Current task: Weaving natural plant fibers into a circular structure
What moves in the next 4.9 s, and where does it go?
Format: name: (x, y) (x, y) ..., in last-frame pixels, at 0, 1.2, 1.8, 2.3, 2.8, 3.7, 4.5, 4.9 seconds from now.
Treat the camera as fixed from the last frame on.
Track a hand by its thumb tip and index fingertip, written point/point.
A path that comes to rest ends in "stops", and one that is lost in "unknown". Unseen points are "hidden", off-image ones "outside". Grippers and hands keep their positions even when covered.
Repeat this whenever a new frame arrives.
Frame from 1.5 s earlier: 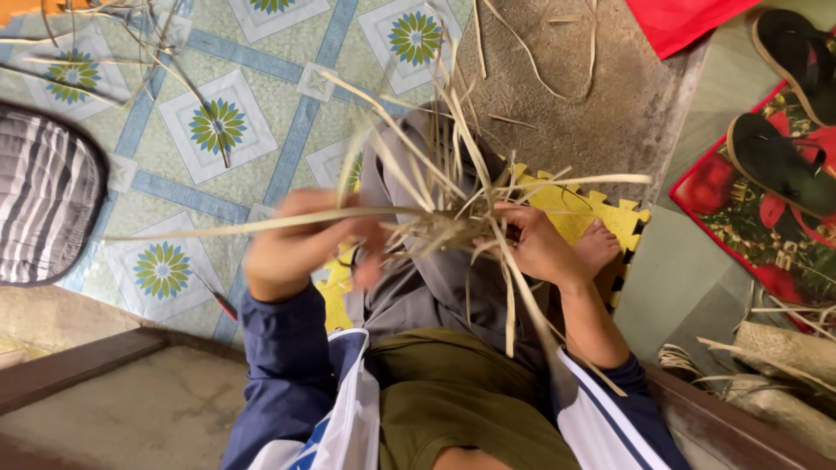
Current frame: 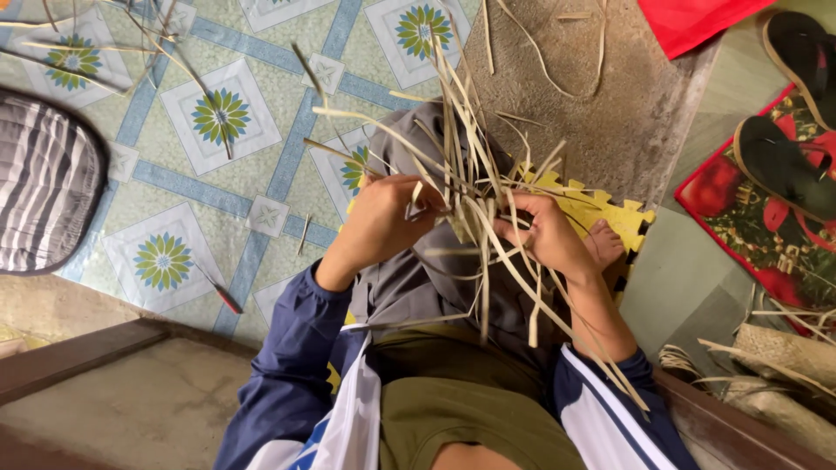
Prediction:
small unfinished woven basket with loose fiber strands: (468, 215) (475, 210) (476, 214) (481, 217) (478, 221) (471, 205) (473, 196) (476, 187)
left hand: (437, 217)/(436, 210) (448, 219)/(449, 200) (456, 207)/(445, 207) (335, 130)/(337, 134) (469, 248)/(471, 202) (477, 208)/(480, 202) (453, 177)/(452, 205) (452, 172)/(464, 181)
right hand: (484, 223)/(483, 215) (493, 228)/(497, 228) (479, 234)/(486, 234) (493, 222)/(500, 220) (479, 248)/(493, 232) (485, 228)/(491, 218) (627, 148)/(543, 127) (485, 192)/(489, 176)

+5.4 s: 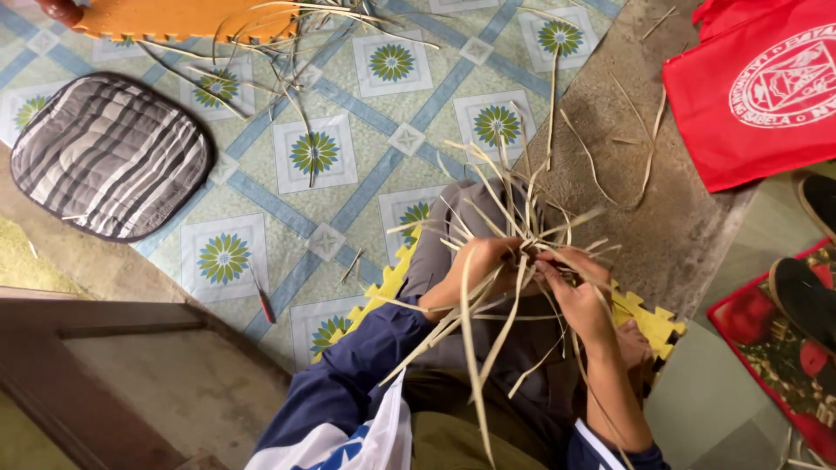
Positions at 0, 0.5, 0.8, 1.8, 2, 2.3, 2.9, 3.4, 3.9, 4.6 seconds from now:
small unfinished woven basket with loose fiber strands: (525, 255) (524, 270) (519, 273) (521, 279) (524, 279) (525, 276) (530, 276) (535, 283) (525, 285) (501, 254)
left hand: (530, 269)/(530, 254) (517, 236)/(528, 247) (511, 254)/(514, 234) (540, 285)/(530, 281) (545, 281)/(530, 279) (549, 284)/(538, 274) (541, 249)/(532, 248) (537, 278)/(532, 271) (518, 262)/(512, 260) (481, 226)/(484, 221)
right hand: (535, 259)/(539, 257) (537, 273)/(541, 270) (533, 274)/(538, 268) (544, 291)/(546, 290) (549, 287)/(550, 283) (551, 286)/(553, 281) (562, 300)/(573, 296) (575, 307)/(606, 293) (585, 326)/(602, 304) (535, 306)/(534, 299)

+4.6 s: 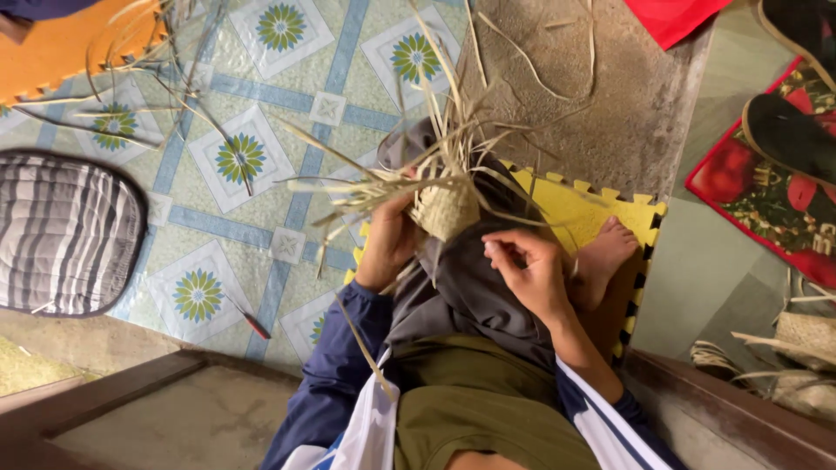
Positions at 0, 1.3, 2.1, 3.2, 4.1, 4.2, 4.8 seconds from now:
small unfinished woven basket with loose fiber strands: (445, 201) (441, 212) (457, 200) (462, 184) (459, 194) (460, 192) (459, 184)
left hand: (413, 179)/(417, 172) (418, 193)/(428, 196) (483, 222)/(431, 190) (467, 196)/(455, 195) (452, 203)/(449, 200) (453, 199)/(447, 197) (456, 196)/(451, 192)
right hand: (489, 244)/(486, 238) (512, 215)/(476, 208) (482, 190)/(483, 196) (613, 135)/(546, 129) (473, 190)/(479, 180) stops

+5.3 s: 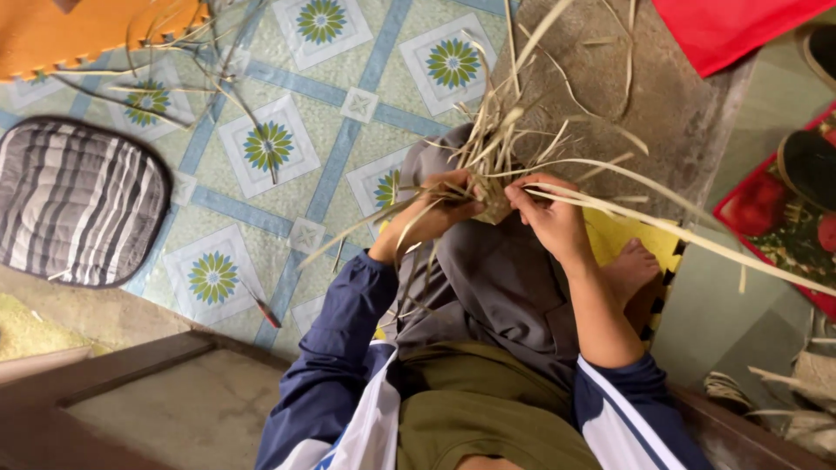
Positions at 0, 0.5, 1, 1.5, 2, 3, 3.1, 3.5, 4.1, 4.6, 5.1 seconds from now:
left hand: (488, 210)/(485, 202) (478, 211)/(474, 177) (486, 212)/(491, 199) (491, 202)/(474, 187) (498, 186)/(489, 179) (501, 217)/(487, 184) (490, 213)/(483, 191) (482, 192)/(474, 182) (496, 225)/(489, 204) (486, 200)/(475, 197) (500, 233)/(502, 212)
right hand: (507, 189)/(510, 189) (498, 204)/(508, 185) (501, 193)/(507, 192) (495, 206)/(506, 180) (500, 198)/(512, 179) (497, 207)/(502, 187) (498, 203)/(502, 190) (499, 206)/(503, 185) (508, 203)/(510, 179) (502, 209)/(518, 188) (501, 216)/(510, 205)

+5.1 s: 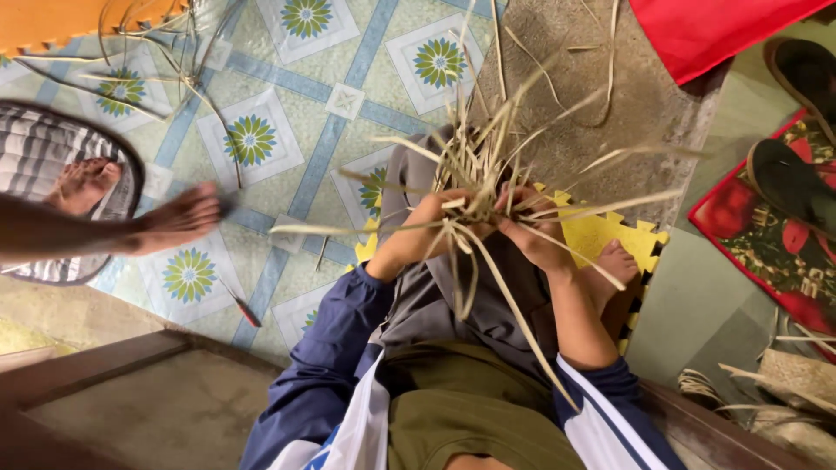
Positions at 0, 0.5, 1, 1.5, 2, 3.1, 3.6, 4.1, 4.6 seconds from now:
left hand: (489, 231)/(492, 209) (479, 226)/(482, 218) (479, 223)/(486, 222) (485, 220)/(484, 222) (471, 223)/(476, 211) (473, 223)/(476, 208) (480, 222)/(473, 205) (474, 228)/(472, 212) (466, 207)/(465, 203)
right hand: (489, 214)/(498, 203) (507, 236)/(524, 232) (512, 221)/(515, 201) (493, 222)/(511, 227) (501, 207)/(500, 210) (494, 211)/(507, 216) (481, 218)/(493, 211) (471, 228)/(489, 204) (544, 223)/(570, 235)

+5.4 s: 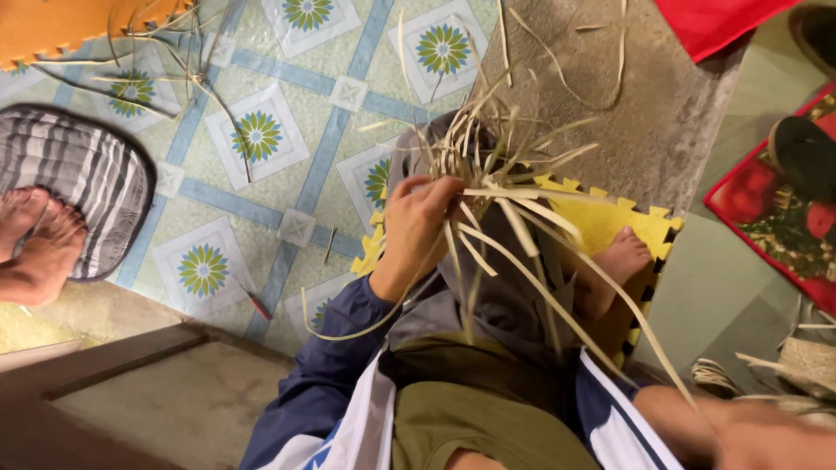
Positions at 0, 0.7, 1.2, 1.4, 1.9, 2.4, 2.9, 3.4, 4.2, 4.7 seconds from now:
left hand: (467, 198)/(466, 189) (477, 222)/(472, 202) (480, 226)/(478, 214) (479, 224)/(476, 206) (486, 218)/(486, 203) (486, 219)/(479, 201) (492, 218)/(485, 192) (485, 218)/(479, 214) (472, 200)/(478, 195) (486, 224)/(493, 206)
right hand: (590, 269)/(605, 247) (480, 230)/(486, 203) (479, 229)/(489, 209) (481, 222)/(490, 205) (476, 216)/(487, 203) (481, 214)/(490, 202) (481, 213)/(486, 199) (501, 203)/(511, 201) (484, 270)/(468, 267) (492, 228)/(493, 208)

